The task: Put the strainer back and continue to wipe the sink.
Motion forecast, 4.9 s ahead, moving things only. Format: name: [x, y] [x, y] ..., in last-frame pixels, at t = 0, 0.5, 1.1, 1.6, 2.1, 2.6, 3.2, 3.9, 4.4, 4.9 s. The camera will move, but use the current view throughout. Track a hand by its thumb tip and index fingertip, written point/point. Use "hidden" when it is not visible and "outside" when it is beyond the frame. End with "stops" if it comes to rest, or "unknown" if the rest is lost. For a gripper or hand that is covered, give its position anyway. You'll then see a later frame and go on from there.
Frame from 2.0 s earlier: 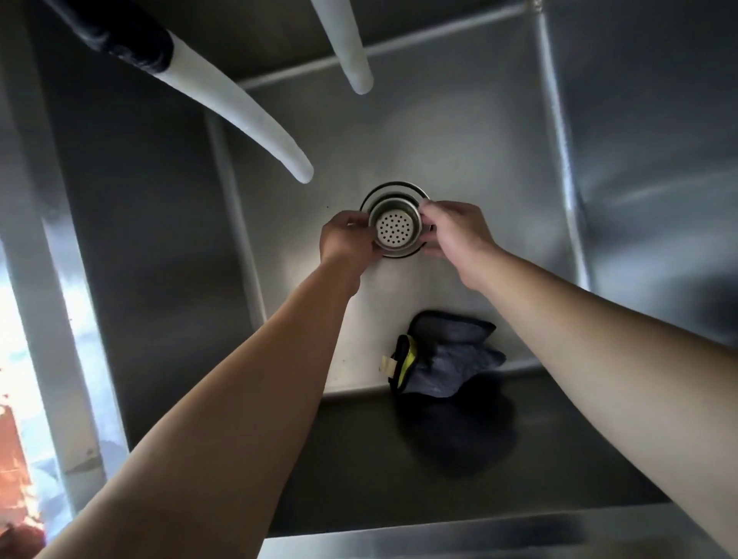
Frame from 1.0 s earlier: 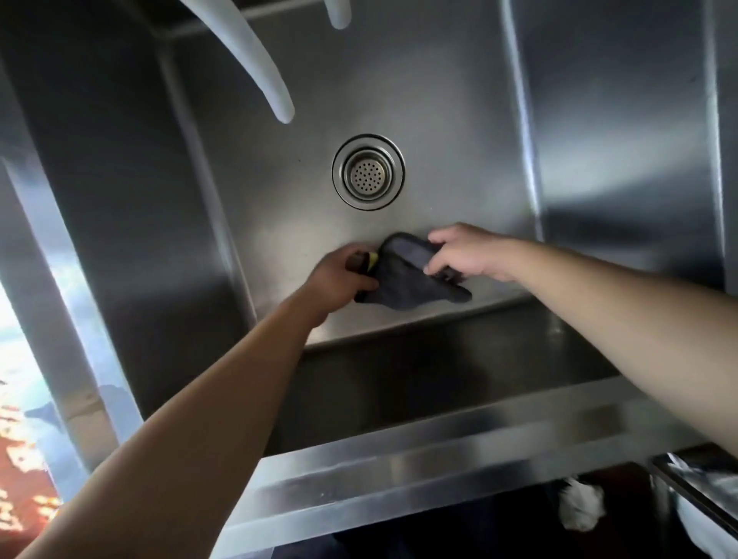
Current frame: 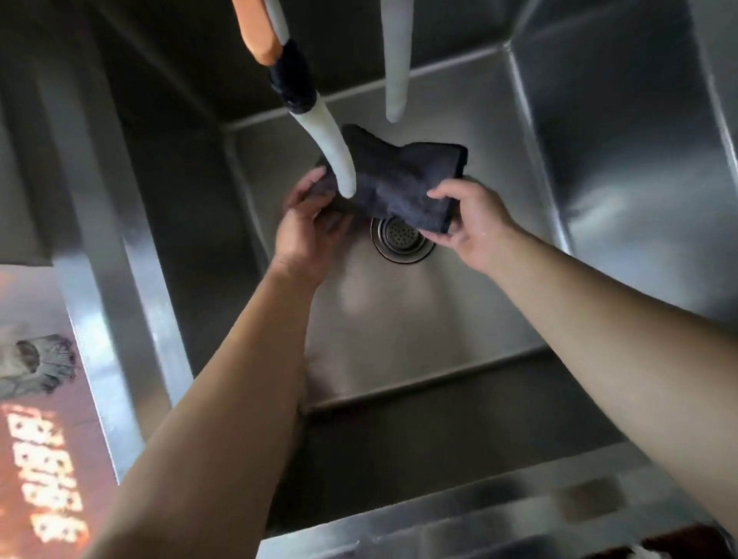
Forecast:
dark gray cloth with yellow trim: [390, 181] [348, 202] [395, 335] [411, 347] [515, 143] [540, 72] [558, 82] [565, 105] [588, 161] [711, 348]
left hand: [333, 201]/[331, 173] [361, 211]/[326, 183] [390, 340]/[400, 297] [415, 332]/[402, 310] [492, 135]/[501, 124] [506, 75]/[521, 72] [572, 74]/[580, 98] [622, 83]/[606, 103] [577, 194]/[590, 170] [668, 372]/[718, 351]
right hand: [424, 198]/[427, 185] [434, 276]/[453, 216] [486, 299]/[486, 249] [690, 160]/[692, 98] [699, 36]/outside [691, 33]/outside [692, 20]/outside outside outside outside

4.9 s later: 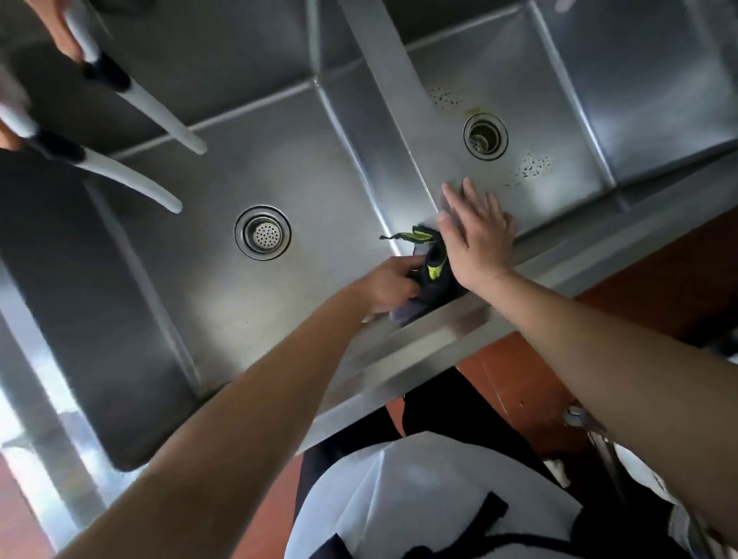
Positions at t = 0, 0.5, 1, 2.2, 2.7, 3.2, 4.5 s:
dark gray cloth with yellow trim: [427, 274] [449, 250] [527, 198] [597, 304] [494, 292] [490, 287] [728, 195]
left hand: [409, 295]/[437, 276] [459, 224]/[471, 229] [503, 128]/[511, 150] [531, 358]/[516, 330] [413, 332]/[382, 314] [405, 310]/[382, 314] [712, 160]/[683, 116]
right hand: [441, 214]/[442, 191] [502, 272]/[470, 215] [543, 228]/[538, 186] [665, 237]/[664, 238] [549, 240]/[539, 215] [532, 227]/[536, 220] outside

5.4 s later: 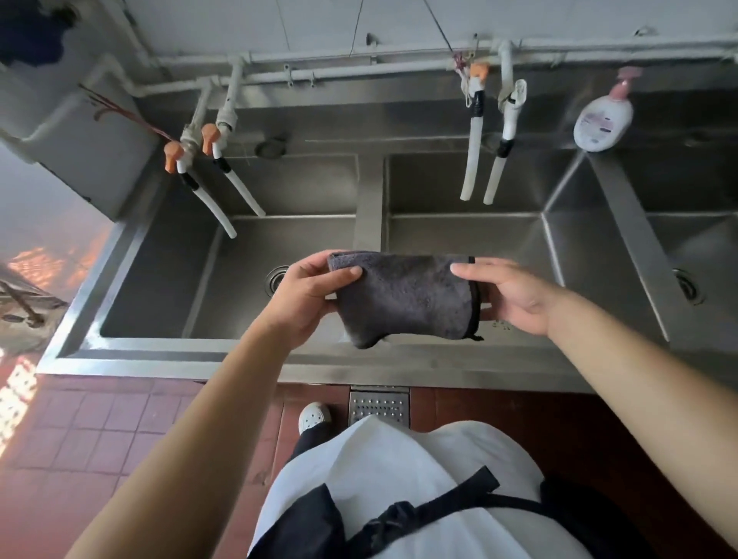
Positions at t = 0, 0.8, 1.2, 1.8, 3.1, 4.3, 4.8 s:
dark gray cloth with yellow trim: [406, 296] [363, 332] [363, 360] [357, 299] [410, 297] [480, 259] [427, 291]
left hand: [359, 271]/[363, 259] [311, 350]/[324, 338] [307, 383]/[322, 346] [311, 269]/[313, 272] [387, 261]/[402, 240] [388, 265]/[373, 237] [384, 262]/[373, 237]
right hand: [449, 277]/[438, 279] [414, 381]/[410, 372] [416, 412]/[406, 375] [419, 288]/[412, 279] [435, 263]/[434, 243] [467, 261]/[472, 249] [425, 307]/[417, 292]

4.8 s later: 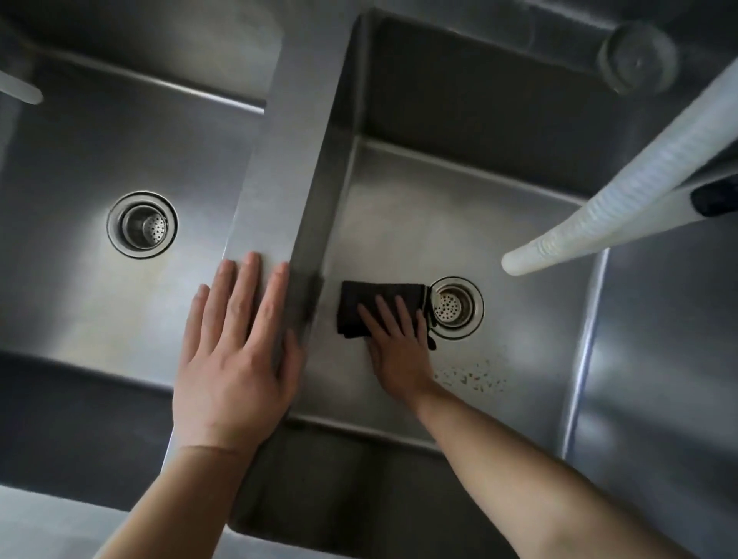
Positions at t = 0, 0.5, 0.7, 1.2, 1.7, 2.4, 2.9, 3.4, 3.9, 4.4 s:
dark gray cloth with yellow trim: [383, 309] [390, 200] [365, 291] [496, 241] [384, 206] [349, 394] [357, 400] [381, 368] [523, 399] [401, 366]
left hand: [284, 328]/[270, 264] [278, 327]/[270, 266] [277, 327]/[268, 269] [272, 323]/[267, 267] [271, 324]/[269, 266] [273, 335]/[271, 265] [342, 419]/[375, 390] [367, 392]/[390, 350] [515, 427]/[541, 390] [391, 396]/[407, 360]
right hand: [371, 337]/[367, 304] [351, 233]/[362, 195] [343, 330]/[340, 293] [456, 253]/[485, 228] [334, 230]/[353, 196] [349, 437]/[344, 421] [518, 511]/[526, 466] [523, 511]/[529, 488] [522, 515]/[533, 492] [522, 522]/[527, 500]

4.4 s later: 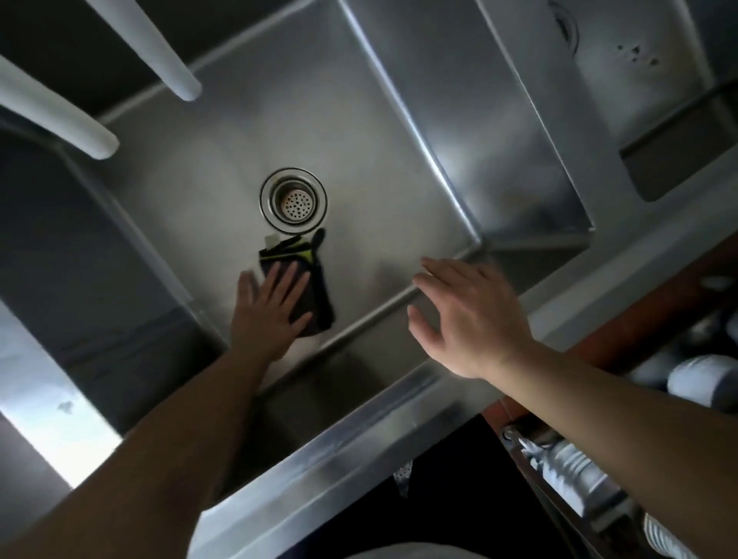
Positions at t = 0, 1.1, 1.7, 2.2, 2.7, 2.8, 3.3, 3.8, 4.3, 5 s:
dark gray cloth with yellow trim: [296, 282] [281, 83] [339, 48] [439, 193] [290, 124] [228, 101] [201, 249] [236, 240] [314, 171] [336, 291]
left hand: [307, 310]/[300, 274] [312, 84]/[264, 73] [375, 83]/[355, 40] [447, 241]/[460, 198] [320, 153]/[304, 118] [257, 120]/[225, 88] [245, 272]/[207, 244] [279, 259]/[242, 229] [339, 210]/[325, 169] [318, 289]/[303, 248]
right hand: [414, 308]/[423, 288] outside outside [473, 145]/[465, 88] [440, 260]/[456, 230] [433, 265]/[455, 232] [439, 262]/[460, 237] [440, 262]/[460, 240] [443, 258]/[460, 236] [445, 258]/[459, 235]

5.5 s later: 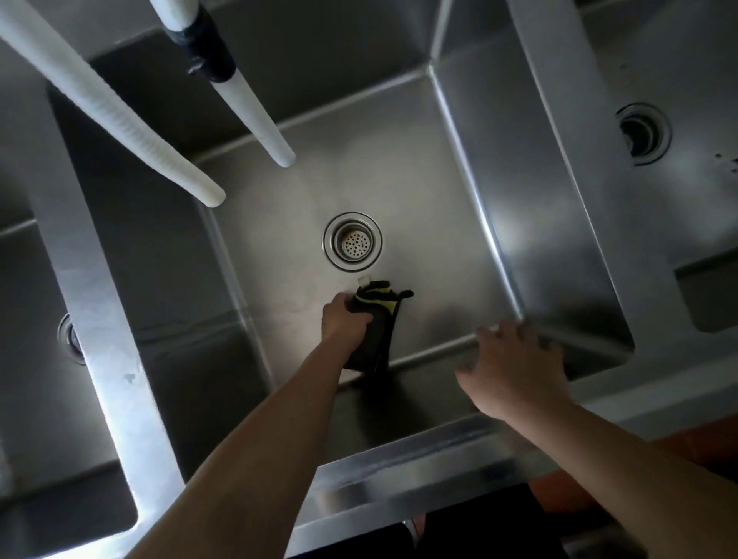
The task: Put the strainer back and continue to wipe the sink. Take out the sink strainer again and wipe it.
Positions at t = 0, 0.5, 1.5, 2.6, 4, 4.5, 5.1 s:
dark gray cloth with yellow trim: [374, 325] [399, 270] [448, 247] [437, 246] [439, 246] [420, 233] [431, 229]
perforated metal sink strainer: [354, 242] [354, 242] [354, 241] [459, 252] [455, 255] [440, 256] [449, 262]
left hand: [371, 317]/[360, 302] [406, 274]/[399, 273] [350, 260]/[362, 250] [416, 255]/[417, 231] [436, 252]/[438, 244] [404, 259]/[420, 241] [432, 250]/[434, 243]
right hand: [457, 363]/[476, 335] [387, 295]/[394, 276] [441, 281]/[439, 248] [453, 270]/[466, 247] [453, 277]/[458, 242] [439, 280]/[444, 241] [445, 283]/[443, 242]

